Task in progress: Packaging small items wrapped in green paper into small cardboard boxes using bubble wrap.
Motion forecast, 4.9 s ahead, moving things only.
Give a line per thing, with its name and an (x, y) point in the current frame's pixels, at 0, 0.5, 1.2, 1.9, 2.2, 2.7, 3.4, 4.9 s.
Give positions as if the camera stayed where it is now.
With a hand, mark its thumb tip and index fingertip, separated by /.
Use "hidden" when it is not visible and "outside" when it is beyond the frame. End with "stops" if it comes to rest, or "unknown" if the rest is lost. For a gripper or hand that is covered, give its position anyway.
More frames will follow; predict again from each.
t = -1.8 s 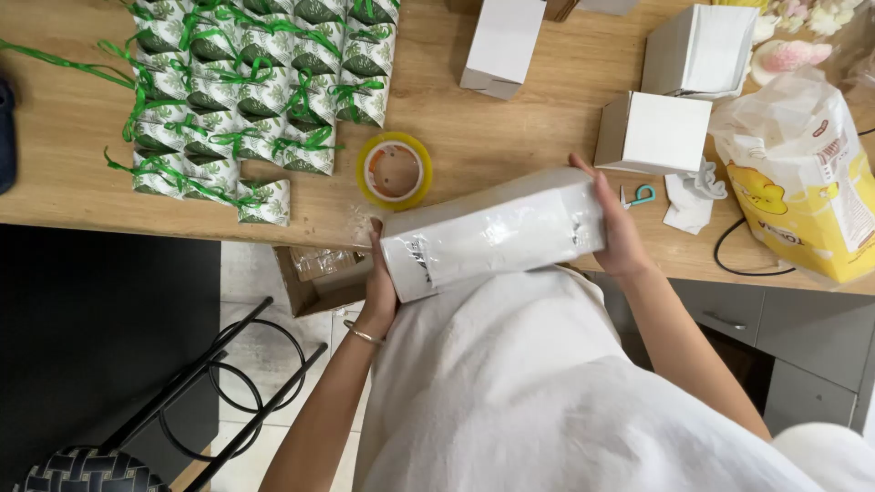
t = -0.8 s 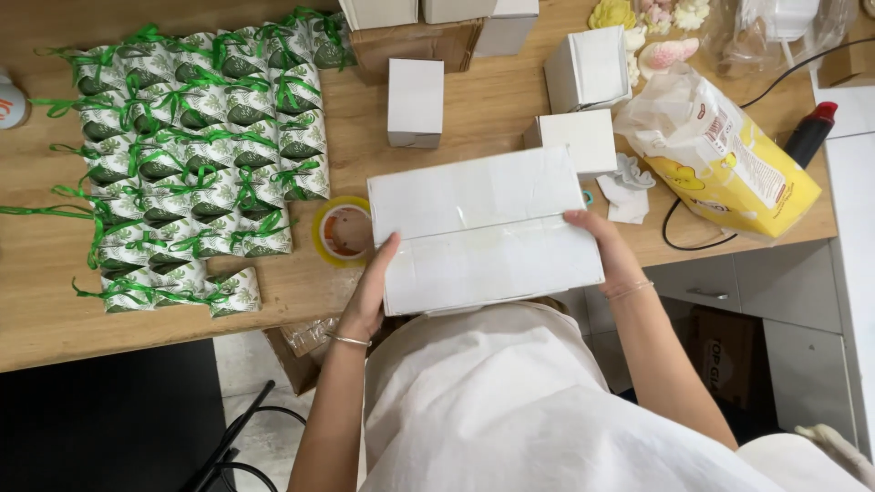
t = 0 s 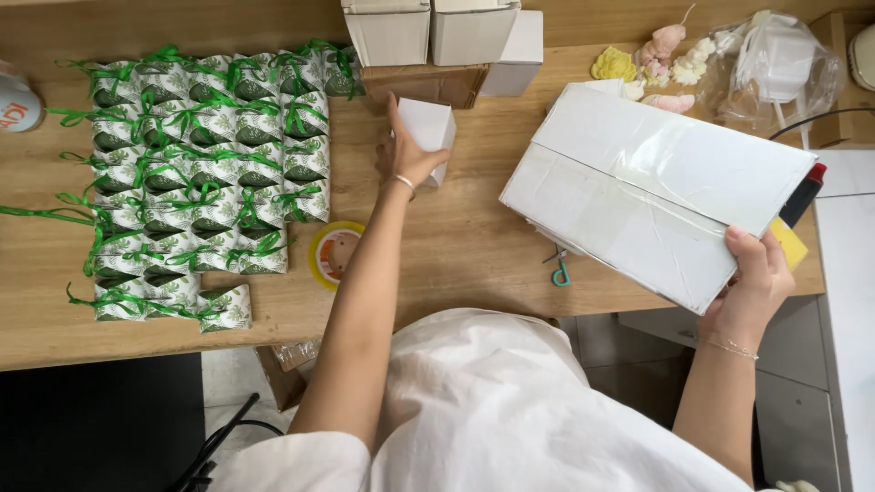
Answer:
large white taped carton: (656, 191) (477, 173) (421, 160) (408, 166) stops
small white cardboard box: (427, 137) (313, 256) (349, 307) (387, 314) (411, 322) (442, 306) (435, 281) (439, 290)
left hand: (445, 155)/(385, 93) (344, 302)/(275, 257) (365, 358)/(311, 311) (383, 361)/(334, 299) (385, 358)/(385, 277) (448, 358)/(423, 260) (423, 302)/(407, 293) (408, 299)/(407, 289)
right hand: (739, 233)/(745, 212) (556, 169)/(549, 165) (489, 154)/(488, 152) (384, 254)/(383, 230) (426, 356)/(392, 302) (457, 318)/(440, 271) (450, 280)/(450, 247) (437, 313)/(449, 297)

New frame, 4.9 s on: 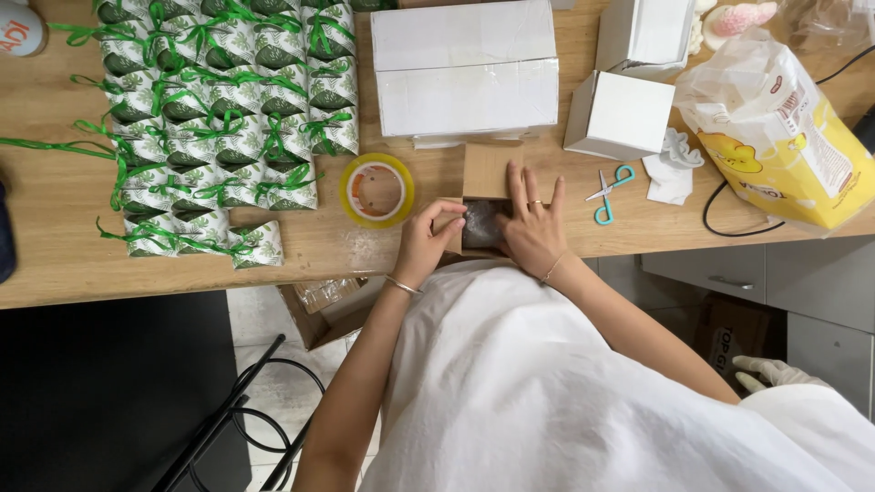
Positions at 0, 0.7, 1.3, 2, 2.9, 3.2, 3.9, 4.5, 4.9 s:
small white cardboard box: (488, 216) (458, 223) stops
clear bubble wrap sheet: (480, 224) (515, 134) (509, 167) (460, 207) (284, 287) (314, 204) (467, 70) (471, 91) (478, 92)
green leaf-patterned packet with ribbon: (332, 131) (332, 131) (332, 131) (332, 131) (321, 140) (333, 52) (469, 84) (433, 121) (436, 124)
left hand: (460, 222)/(459, 211) (499, 162)/(478, 125) (404, 152)/(373, 118) (391, 255)/(369, 214) (222, 331)/(243, 306) (234, 230)/(259, 202) (394, 60)/(411, 57) (367, 43)/(383, 16) (437, 181)/(407, 92)
right hand: (489, 237)/(501, 221) (518, 188)/(532, 178) (610, 110)/(621, 113) (507, 134)/(470, 92) (328, 129)/(328, 121) (373, 23)/(369, 19) (504, 65)/(502, 64) (454, 119)/(458, 108) (517, 153)/(503, 112)

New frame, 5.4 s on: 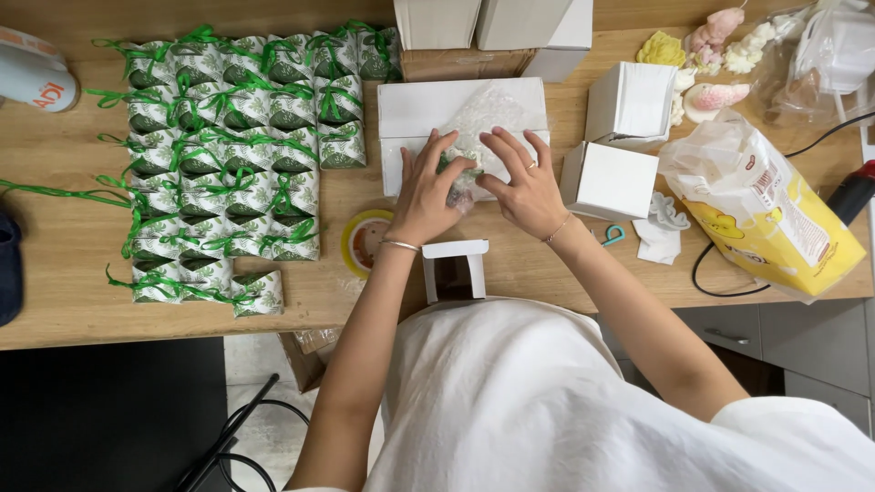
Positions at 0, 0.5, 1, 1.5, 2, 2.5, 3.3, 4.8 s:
small white cardboard box: (454, 271) (454, 271) (454, 271) (454, 271) (454, 271) (454, 271) (461, 223) (494, 230)
clear bubble wrap sheet: (479, 144) (477, 143) (476, 144) (457, 158) (458, 172) (443, 161) (457, 265) (487, 227)
green leaf-patterned packet with ribbon: (454, 172) (451, 172) (453, 170) (455, 172) (457, 175) (438, 167) (448, 269) (487, 228)
left hand: (470, 198)/(471, 167) (471, 193)/(463, 175) (467, 187)/(461, 177) (466, 185)/(454, 155) (464, 196)/(453, 131) (407, 220)/(388, 197) (459, 262)/(445, 224) (472, 261)/(469, 274)
right hand: (499, 186)/(483, 181) (477, 185)/(474, 176) (492, 133)/(496, 135) (470, 175)/(456, 150) (451, 215)/(452, 197) (450, 190)/(451, 178) (482, 252)/(467, 226) (478, 249)/(486, 225)

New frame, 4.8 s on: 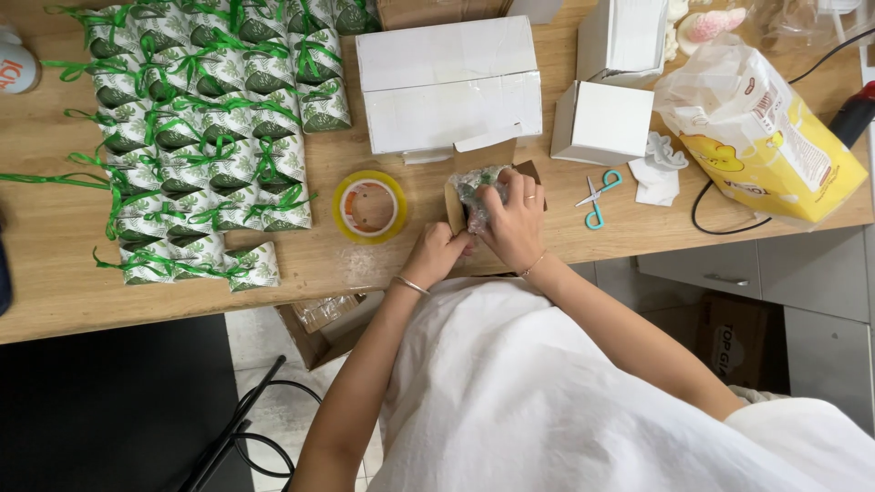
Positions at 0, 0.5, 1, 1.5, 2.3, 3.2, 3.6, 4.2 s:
left hand: (469, 231)/(467, 245) (475, 228)/(470, 245) (471, 229)/(450, 181) (477, 236)/(449, 177) (485, 227)/(472, 170) (479, 224)/(469, 197) (478, 231)/(456, 189) (472, 217)/(443, 187)
right hand: (474, 218)/(481, 191) (518, 216)/(520, 173) (485, 215)/(490, 207) (483, 203)/(476, 203) (519, 198)/(489, 187) (499, 186)/(484, 158) (499, 226)/(482, 207) (492, 224)/(483, 208)

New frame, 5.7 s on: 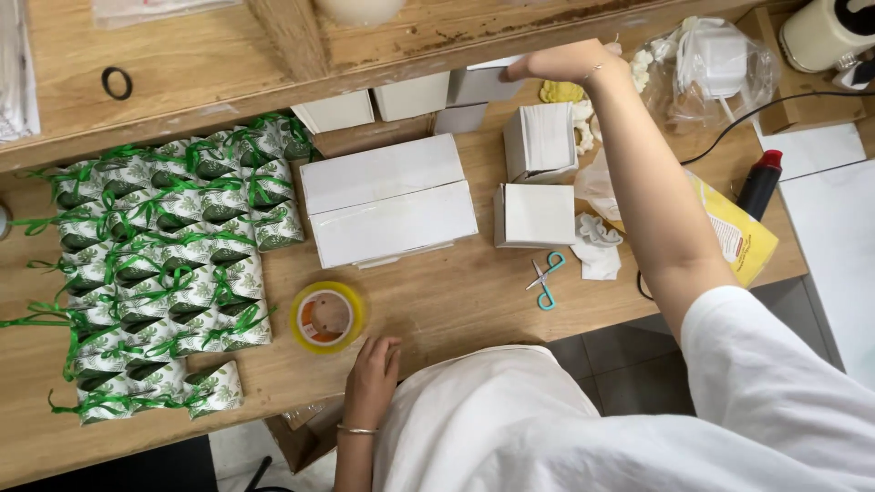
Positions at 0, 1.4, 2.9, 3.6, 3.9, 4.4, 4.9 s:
small white cardboard box: (485, 82) (465, 123) stops
small white cardboard box: (535, 216) (518, 244) (425, 309) (416, 328) (413, 314) stops
clear bubble wrap sheet: hidden hidden hidden hidden (397, 340) (397, 340) (403, 320)
left hand: (397, 352)/(395, 341) (440, 336)/(433, 311) (450, 358)/(370, 311) (400, 343)/(384, 298) (389, 343)/(393, 298) (392, 342)/(372, 295) (396, 343)/(374, 295)
right hand: (505, 83)/(516, 37) (521, 277)/(522, 208) (494, 335)/(522, 248) (426, 287)/(469, 235) (424, 330)/(441, 264) (445, 304)/(438, 288) (415, 325)/(404, 300)

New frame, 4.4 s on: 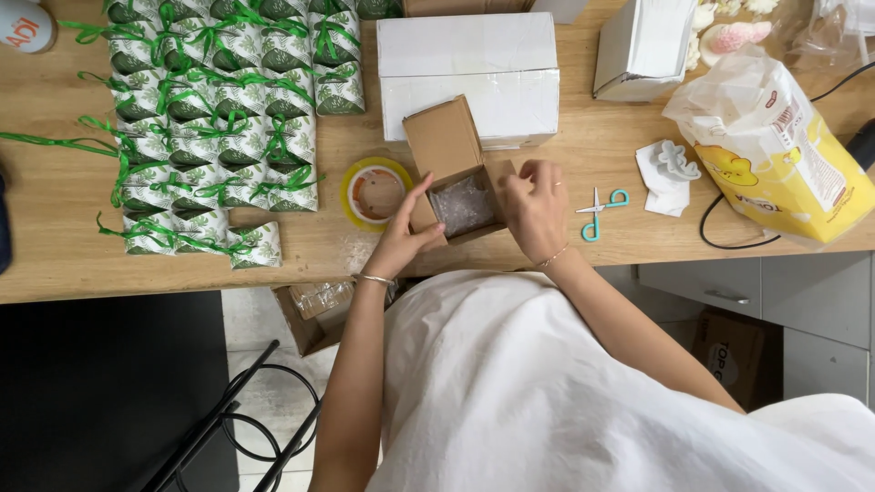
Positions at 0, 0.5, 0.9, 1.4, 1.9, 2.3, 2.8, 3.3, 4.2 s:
clear bubble wrap sheet: (462, 205) (454, 214) (467, 197) (507, 190) (521, 177) (481, 179) (395, 247) (357, 247) (204, 372)
left hand: (445, 228)/(433, 174) (447, 230)/(433, 176) (443, 212)/(431, 176) (504, 192)/(481, 160) (464, 189)/(471, 188) (416, 202)/(427, 168) (400, 241)/(394, 243) (382, 279)/(375, 276) (278, 379)/(270, 358)
right hand: (507, 198)/(506, 177) (459, 227)/(452, 200) (500, 207)/(489, 174) (538, 199)/(529, 177) (585, 132)/(588, 129) (540, 177)/(552, 126) (433, 241)/(403, 165) (420, 242)/(404, 202) (315, 340)/(257, 295)

